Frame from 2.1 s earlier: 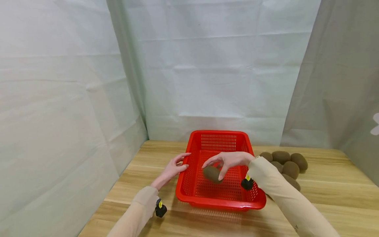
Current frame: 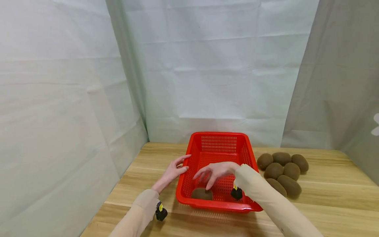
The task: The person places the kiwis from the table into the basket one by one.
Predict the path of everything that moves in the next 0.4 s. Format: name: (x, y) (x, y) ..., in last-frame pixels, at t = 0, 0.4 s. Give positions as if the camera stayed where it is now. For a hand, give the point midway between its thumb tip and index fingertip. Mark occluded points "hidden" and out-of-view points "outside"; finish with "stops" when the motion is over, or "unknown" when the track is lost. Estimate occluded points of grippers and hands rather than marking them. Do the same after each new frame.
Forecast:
right hand: (194, 184) (200, 171)

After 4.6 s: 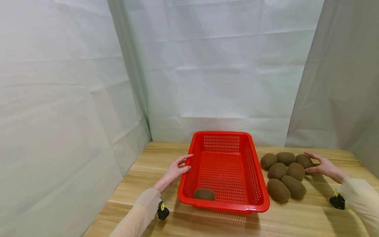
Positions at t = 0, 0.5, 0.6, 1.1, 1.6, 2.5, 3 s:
brown kiwi: (304, 163) (305, 163) (305, 163) (308, 163) (312, 156) (279, 147) (259, 148)
right hand: (297, 161) (296, 163) (298, 163) (301, 163) (306, 155) (274, 147) (255, 148)

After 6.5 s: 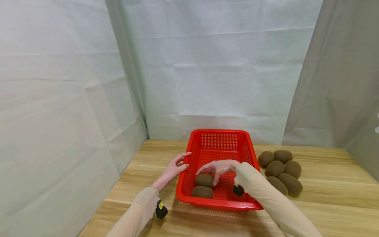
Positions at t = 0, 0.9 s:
right hand: (198, 180) (198, 172)

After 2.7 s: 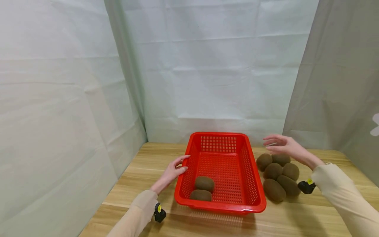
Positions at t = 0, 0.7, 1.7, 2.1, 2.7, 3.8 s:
brown kiwi: (291, 172) (291, 172) (291, 171) (291, 171) (293, 169) (266, 147)
right hand: (261, 145) (281, 159) (288, 170) (288, 170) (291, 168) (264, 146)

